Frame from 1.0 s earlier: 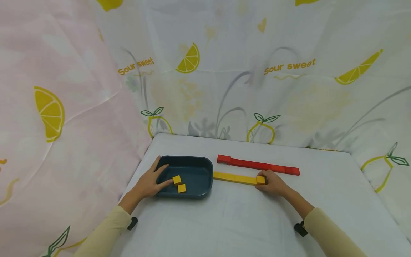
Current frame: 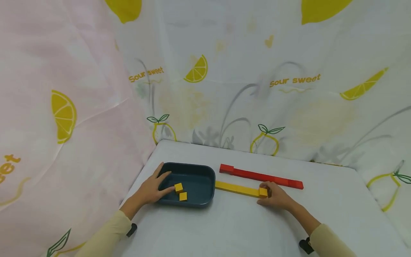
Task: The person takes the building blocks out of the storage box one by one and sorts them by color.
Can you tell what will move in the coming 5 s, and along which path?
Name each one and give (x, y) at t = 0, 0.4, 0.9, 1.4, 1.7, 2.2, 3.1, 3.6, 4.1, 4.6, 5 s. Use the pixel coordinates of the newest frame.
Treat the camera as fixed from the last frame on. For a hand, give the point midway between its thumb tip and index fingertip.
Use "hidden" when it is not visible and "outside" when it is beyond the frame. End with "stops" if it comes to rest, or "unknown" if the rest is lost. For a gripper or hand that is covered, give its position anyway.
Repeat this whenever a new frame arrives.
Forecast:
right hand: (256, 195) (256, 191) (233, 187) (200, 184) (184, 182) (170, 185) (173, 188) stops

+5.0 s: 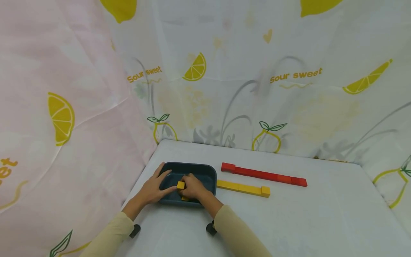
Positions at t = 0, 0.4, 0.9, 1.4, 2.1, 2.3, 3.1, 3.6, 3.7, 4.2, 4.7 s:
yellow cube block: (180, 185) (181, 183) (181, 182) (182, 184) (185, 176) (188, 177) (248, 176) (273, 181) (274, 183) (277, 187) (275, 189)
right hand: (176, 189) (176, 186) (174, 183) (176, 187) (177, 176) (179, 178) (240, 179) (266, 183) (267, 184) (270, 189) (268, 192)

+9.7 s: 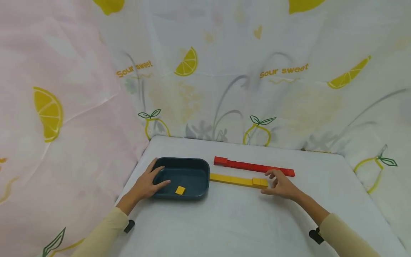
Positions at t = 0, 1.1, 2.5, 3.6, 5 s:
yellow cube block: (180, 190) (180, 190) (180, 190) (180, 184) (177, 178)
right hand: (260, 183) (200, 174) (175, 188) (173, 187) (170, 180)

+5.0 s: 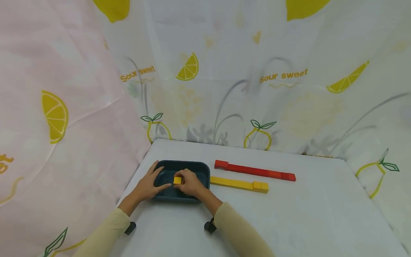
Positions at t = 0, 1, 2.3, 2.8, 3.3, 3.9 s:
yellow cube block: (177, 181) (182, 178) (251, 180) (268, 180) (274, 189) hidden
right hand: (170, 182) (176, 181) (244, 182) (263, 182) (268, 191) unknown

